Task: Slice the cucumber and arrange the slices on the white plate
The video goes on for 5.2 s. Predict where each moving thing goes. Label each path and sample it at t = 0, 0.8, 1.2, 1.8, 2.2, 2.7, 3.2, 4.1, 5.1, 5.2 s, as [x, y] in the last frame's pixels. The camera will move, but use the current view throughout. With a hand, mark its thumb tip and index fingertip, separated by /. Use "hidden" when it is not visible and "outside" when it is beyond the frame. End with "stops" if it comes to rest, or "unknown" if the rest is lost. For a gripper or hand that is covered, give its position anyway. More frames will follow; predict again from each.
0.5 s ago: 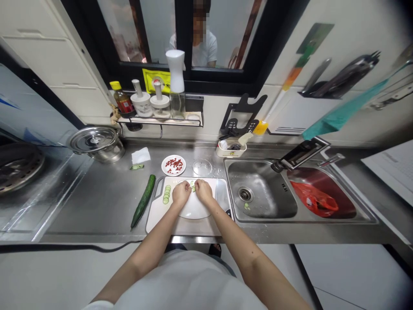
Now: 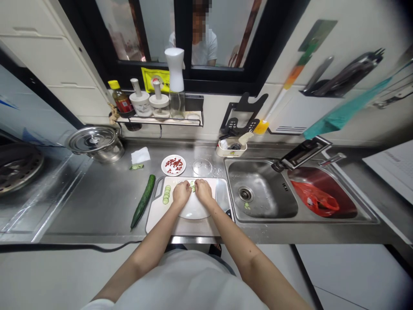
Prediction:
right hand: [197, 184]/[195, 185] [198, 185]/[196, 185] [198, 188]/[196, 188] [199, 191]/[197, 191] [199, 194]/[197, 193] [197, 197]/[196, 190] stops

